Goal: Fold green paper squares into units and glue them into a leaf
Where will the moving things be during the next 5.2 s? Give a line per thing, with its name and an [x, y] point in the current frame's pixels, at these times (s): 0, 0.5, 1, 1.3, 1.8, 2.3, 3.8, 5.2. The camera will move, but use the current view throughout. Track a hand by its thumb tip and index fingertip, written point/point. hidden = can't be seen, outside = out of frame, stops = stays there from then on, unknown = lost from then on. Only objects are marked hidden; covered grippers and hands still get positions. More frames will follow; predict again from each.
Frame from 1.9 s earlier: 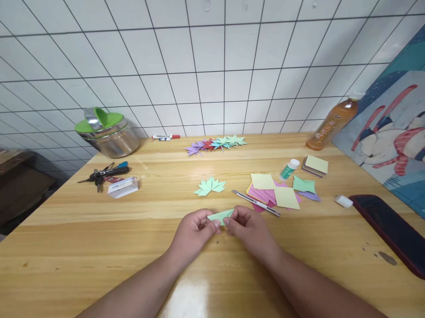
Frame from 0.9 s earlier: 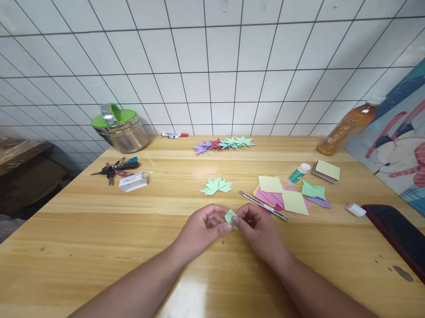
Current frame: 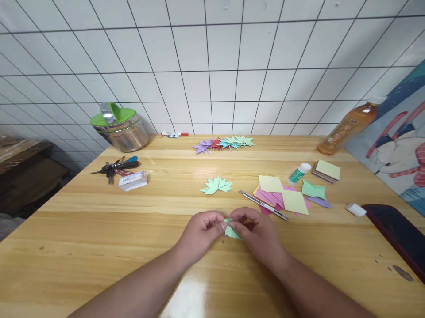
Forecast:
small folded green paper unit: [230, 230] [230, 233] [230, 233] [231, 233] [232, 239] [231, 224] [229, 224] [225, 225]
left hand: [230, 223]/[227, 234] [228, 220]/[225, 231] [228, 223]/[224, 234] [226, 224]/[223, 236] [226, 225]/[224, 238] [227, 221]/[227, 229] [226, 219]/[226, 218] [227, 216]/[225, 217]
right hand: [231, 223]/[231, 224] [232, 225]/[228, 226] [230, 222]/[231, 228] [230, 222]/[232, 230] [230, 226]/[237, 235] [233, 218]/[238, 225] [233, 216]/[233, 218] [235, 222]/[231, 213]

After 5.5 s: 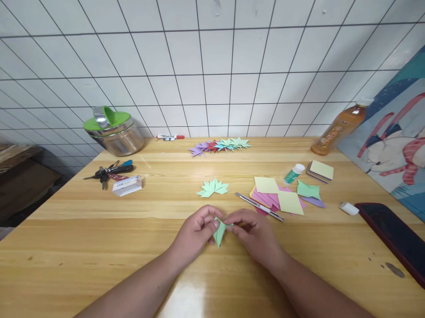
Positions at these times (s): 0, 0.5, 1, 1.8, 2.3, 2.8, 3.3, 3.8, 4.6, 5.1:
small folded green paper unit: [220, 231] [220, 233] [222, 235] [224, 225] [227, 220] [229, 226] [228, 222] [231, 228] [225, 223] [222, 220]
left hand: [223, 220]/[221, 218] [222, 222]/[222, 214] [224, 225]/[223, 214] [228, 233]/[227, 225] [230, 233]/[228, 235] [228, 236]/[222, 243] [228, 226]/[228, 237] [226, 231]/[225, 244] [225, 229]/[225, 238] [222, 218]/[218, 218]
right hand: [228, 226]/[225, 225] [232, 230]/[223, 232] [225, 229]/[225, 229] [228, 225]/[232, 226] [230, 219]/[234, 218] [233, 219]/[236, 222] [231, 218]/[233, 218] [232, 219]/[239, 228] [232, 225]/[223, 216] [232, 217]/[229, 218]

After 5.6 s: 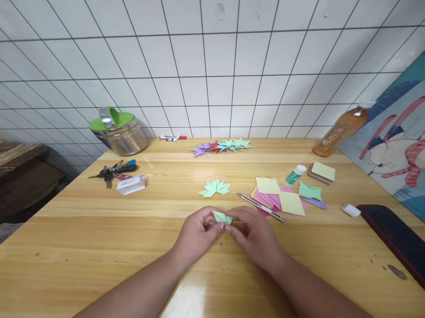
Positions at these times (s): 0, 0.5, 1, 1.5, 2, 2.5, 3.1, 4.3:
left hand: [226, 224]/[225, 220] [226, 224]/[226, 222] [226, 219]/[225, 219] [226, 218]/[224, 219] [227, 220]/[225, 219] [225, 223]/[227, 221] [227, 225]/[226, 224] [231, 231]/[233, 223]
right hand: [230, 227]/[224, 214] [233, 224]/[225, 220] [236, 223]/[229, 217] [234, 224]/[228, 223] [234, 225]/[229, 228] [232, 227]/[227, 217] [232, 226]/[227, 224] [230, 225]/[232, 228]

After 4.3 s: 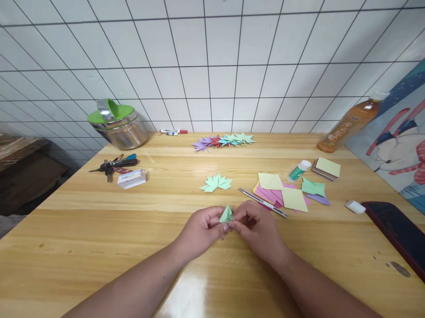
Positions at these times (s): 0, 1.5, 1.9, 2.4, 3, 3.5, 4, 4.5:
left hand: [233, 226]/[235, 219] [230, 220]/[230, 204] [231, 219]/[230, 202] [230, 223]/[226, 195] [230, 222]/[230, 229] [235, 224]/[234, 228] [233, 219]/[232, 224] [232, 221]/[231, 217]
right hand: [232, 220]/[234, 223] [232, 221]/[226, 219] [231, 219]/[226, 212] [232, 217]/[234, 223] [237, 211]/[237, 219] [236, 211]/[235, 215] [231, 215]/[232, 215] [233, 222]/[234, 228]

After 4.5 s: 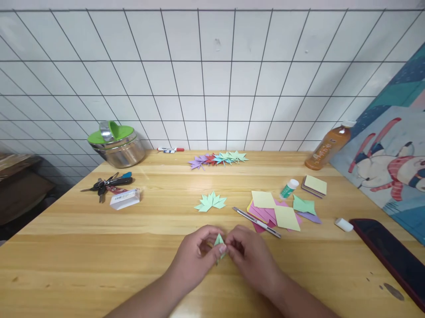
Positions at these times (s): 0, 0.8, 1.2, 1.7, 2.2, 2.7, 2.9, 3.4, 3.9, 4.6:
left hand: [226, 243]/[226, 239] [220, 233]/[216, 244] [220, 233]/[220, 241] [220, 230]/[217, 243] [222, 235]/[222, 244] [227, 247]/[220, 248] [225, 244]/[219, 245] [223, 243]/[218, 246] [223, 241]/[221, 246] [223, 240]/[221, 245]
right hand: [228, 244]/[229, 251] [223, 246]/[227, 255] [225, 240]/[229, 249] [229, 246]/[218, 239] [228, 240]/[223, 242] [229, 242]/[226, 246] [227, 250]/[222, 241] [224, 241]/[225, 240] [224, 240]/[229, 246] [226, 238]/[227, 243]

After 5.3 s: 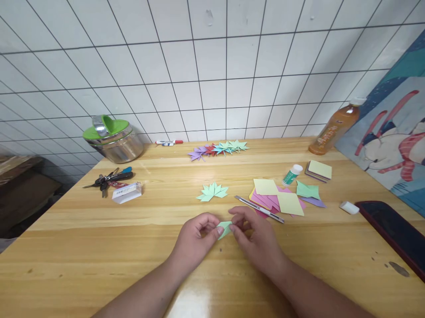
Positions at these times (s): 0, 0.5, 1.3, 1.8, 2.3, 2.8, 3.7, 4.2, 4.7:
small folded green paper unit: [224, 229] [222, 225] [224, 227] [224, 227] [224, 230] [228, 239] [171, 190] [176, 193] [176, 193]
green origami leaf cluster: [212, 192] [212, 192] [212, 192] [212, 192] [212, 192] [212, 192] [212, 192] [212, 193] [219, 234]
green and white glue stick: [293, 174] [293, 174] [293, 174] [293, 174] [293, 174] [293, 174] [293, 174] [288, 171] [269, 219]
left hand: [225, 229]/[221, 231] [224, 225]/[221, 231] [225, 227]/[223, 232] [225, 230]/[225, 235] [228, 231]/[227, 237] [230, 235]/[228, 249] [165, 185]/[165, 182] [206, 208]/[217, 199] [205, 243]/[225, 235]
right hand: [234, 227]/[229, 216] [232, 227]/[223, 218] [227, 223]/[229, 219] [226, 229]/[230, 227] [226, 229]/[232, 231] [229, 231]/[235, 236] [290, 181]/[317, 170] [282, 174]/[283, 166] [269, 214]/[263, 212]

